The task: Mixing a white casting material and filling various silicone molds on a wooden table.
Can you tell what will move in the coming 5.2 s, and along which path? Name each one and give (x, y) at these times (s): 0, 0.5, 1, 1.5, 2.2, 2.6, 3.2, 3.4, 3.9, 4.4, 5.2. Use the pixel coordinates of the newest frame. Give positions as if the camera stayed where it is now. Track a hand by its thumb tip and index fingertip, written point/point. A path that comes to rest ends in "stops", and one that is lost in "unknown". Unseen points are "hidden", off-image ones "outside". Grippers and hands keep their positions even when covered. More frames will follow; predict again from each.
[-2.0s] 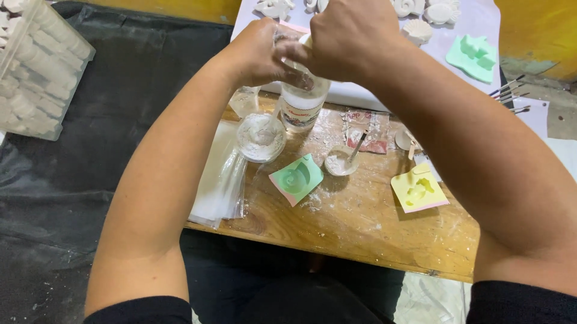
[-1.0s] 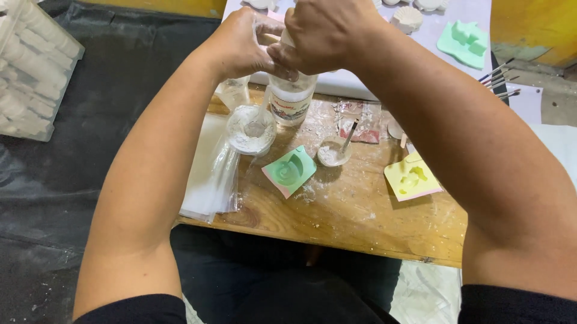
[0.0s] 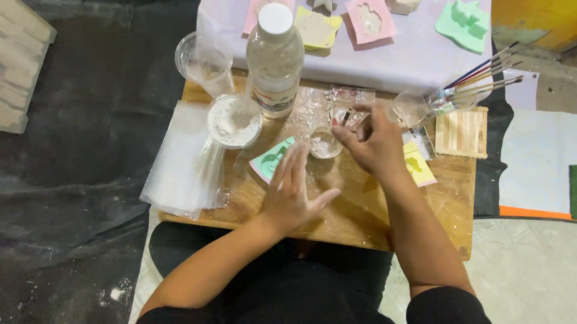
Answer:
stirring stick with dark handle: (343, 122) (341, 132) (330, 138) (330, 138) (331, 143) (332, 135) (329, 137) (330, 142) (334, 140) stops
left hand: (339, 191)/(309, 146) (320, 171)/(321, 126) (314, 164)/(316, 120) (306, 169)/(314, 120) (307, 166)/(316, 124) (307, 162)/(316, 125) (312, 169)/(317, 126) stops
right hand: (337, 134)/(354, 114) (339, 137)/(343, 140) (328, 147)/(326, 146) (324, 147)/(322, 146) (323, 154)/(322, 152) (324, 143)/(324, 145) (325, 145)/(324, 145) (329, 152)/(328, 151) (330, 152)/(330, 150) stops

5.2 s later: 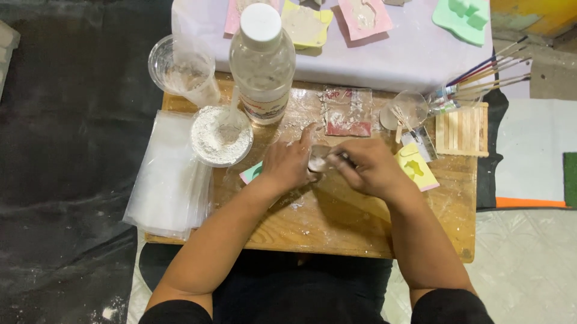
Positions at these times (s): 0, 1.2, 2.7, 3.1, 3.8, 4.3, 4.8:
stirring stick with dark handle: (338, 157) (335, 162) (347, 149) (347, 153) (344, 156) (352, 152) (330, 163)
right hand: (333, 159)/(333, 159) (326, 162)/(324, 160) (340, 152)/(340, 150) (341, 151)/(340, 150) (341, 155)/(343, 158) (345, 151)/(346, 151) (325, 164)/(326, 163)

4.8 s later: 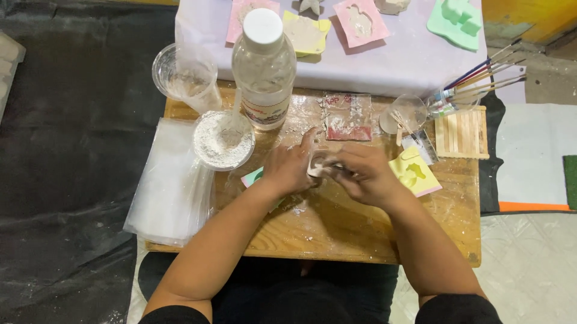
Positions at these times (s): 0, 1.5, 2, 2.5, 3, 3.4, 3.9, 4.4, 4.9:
stirring stick with dark handle: (332, 166) (344, 161) (342, 156) (346, 157) (336, 163) (340, 164) (344, 156) (348, 168) (330, 169)
right hand: (327, 167)/(327, 166) (339, 163)/(340, 165) (339, 156)/(338, 156) (344, 160)/(346, 161) (335, 162)/(336, 161) (351, 167)/(351, 170) (343, 159)/(344, 159) (348, 167)/(351, 168) (323, 172)/(326, 171)

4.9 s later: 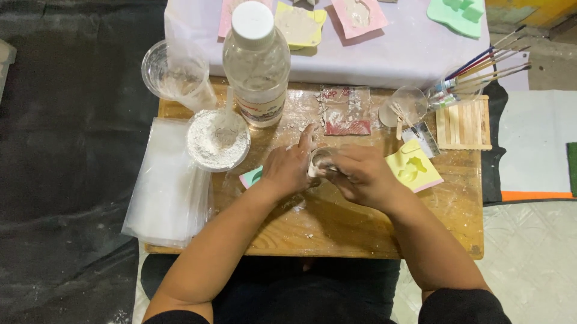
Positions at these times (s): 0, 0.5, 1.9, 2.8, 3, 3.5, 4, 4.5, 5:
stirring stick with dark handle: (328, 168) (331, 160) (346, 168) (332, 154) (333, 156) (337, 163) (336, 158) (332, 164) (350, 152)
left hand: (307, 180)/(308, 132) (310, 184)/(308, 133) (319, 189)/(309, 133) (318, 186)/(310, 131) (321, 187)/(307, 132) (312, 184)/(308, 131) (314, 188)/(311, 131) (311, 185)/(308, 129) (317, 190)/(309, 130)
right hand: (321, 171)/(324, 171) (329, 160)/(332, 162) (342, 171)/(346, 170) (341, 152)/(342, 153) (346, 151)/(348, 150) (326, 163)/(338, 172) (331, 159)/(332, 159) (324, 165)/(325, 164) (344, 157)/(344, 155)

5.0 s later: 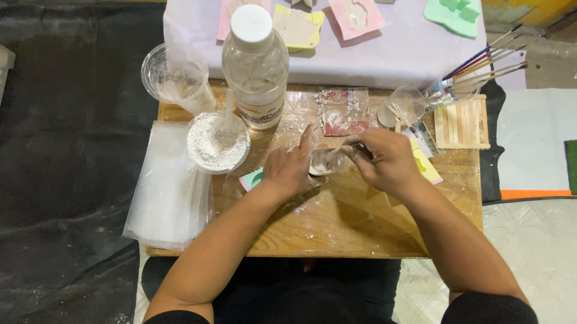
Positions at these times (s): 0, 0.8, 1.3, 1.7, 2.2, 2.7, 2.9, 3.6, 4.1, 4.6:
stirring stick with dark handle: (349, 149) (354, 156) (347, 150) (337, 164) (346, 153) (343, 149) (349, 157) (339, 164) (333, 145) (349, 152)
left hand: (317, 188)/(308, 128) (318, 188)/(306, 129) (310, 181)/(305, 129) (305, 177)/(306, 126) (314, 184)/(307, 127) (315, 185)/(308, 125) (316, 185)/(308, 124) (310, 180)/(310, 124) (310, 180)/(311, 123) (305, 177)/(310, 124)
right hand: (343, 154)/(344, 153) (348, 159)/(350, 155) (344, 154)/(346, 154) (333, 164)/(336, 165) (342, 157)/(344, 156) (340, 153)/(342, 157) (342, 159)/(346, 159) (336, 166)/(335, 164) (332, 147)/(334, 151) (344, 153)/(344, 152)

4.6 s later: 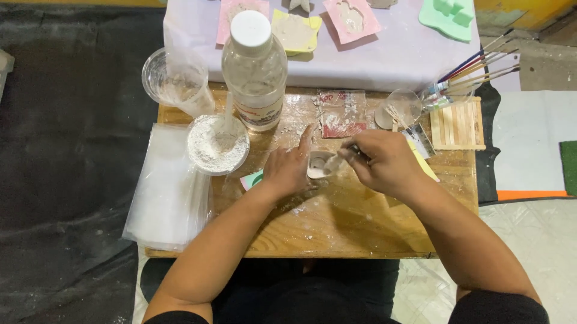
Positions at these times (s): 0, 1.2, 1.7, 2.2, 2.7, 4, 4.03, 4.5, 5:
small clear mixing cup: (321, 165) (321, 167) (321, 165) (321, 165) (319, 162) (302, 144) (301, 144) (307, 146) (311, 147)
stirring stick with dark handle: (346, 154) (347, 161) (342, 165) (347, 164) (347, 157) (318, 127) (317, 126) (323, 137) (324, 152)
green silicone mold with pink edge: (252, 180) (252, 180) (252, 180) (252, 180) (252, 180) (252, 180) (252, 180) (329, 167) (332, 172)
left hand: (303, 180)/(308, 128) (307, 187)/(305, 133) (308, 186)/(306, 131) (304, 178)/(308, 129) (312, 186)/(306, 125) (324, 172)/(306, 128) stops
right hand: (341, 155)/(342, 154) (342, 160)/(343, 157) (340, 163)/(342, 165) (346, 165)/(347, 163) (347, 158)/(347, 151) (333, 155)/(328, 138) (324, 161)/(318, 146) (347, 156)/(353, 144) (345, 157)/(338, 152)

